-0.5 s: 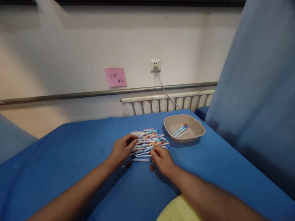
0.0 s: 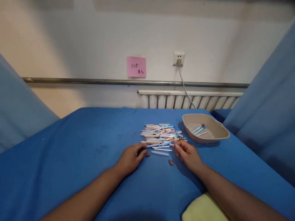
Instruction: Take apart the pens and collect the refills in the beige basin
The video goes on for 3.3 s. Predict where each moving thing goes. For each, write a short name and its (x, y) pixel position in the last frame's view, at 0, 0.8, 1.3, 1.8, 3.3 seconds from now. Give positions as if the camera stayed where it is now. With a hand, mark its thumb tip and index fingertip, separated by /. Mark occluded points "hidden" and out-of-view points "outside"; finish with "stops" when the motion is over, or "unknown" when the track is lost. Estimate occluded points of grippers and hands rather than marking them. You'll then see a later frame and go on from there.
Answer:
thin white pen refill: (163, 150) (163, 150) (163, 150) (161, 151) (171, 147)
translucent pale blue pen barrel: (160, 153) (160, 153) (158, 153) (148, 145) (150, 147)
left hand: (146, 150)/(148, 151) (160, 157)/(163, 153) (160, 155)/(160, 154) (151, 145)/(153, 141) (156, 149)/(156, 151)
right hand: (175, 145)/(173, 149) (183, 138)/(183, 141) (180, 151)/(179, 151) (170, 157)/(166, 152) (175, 145)/(174, 148)

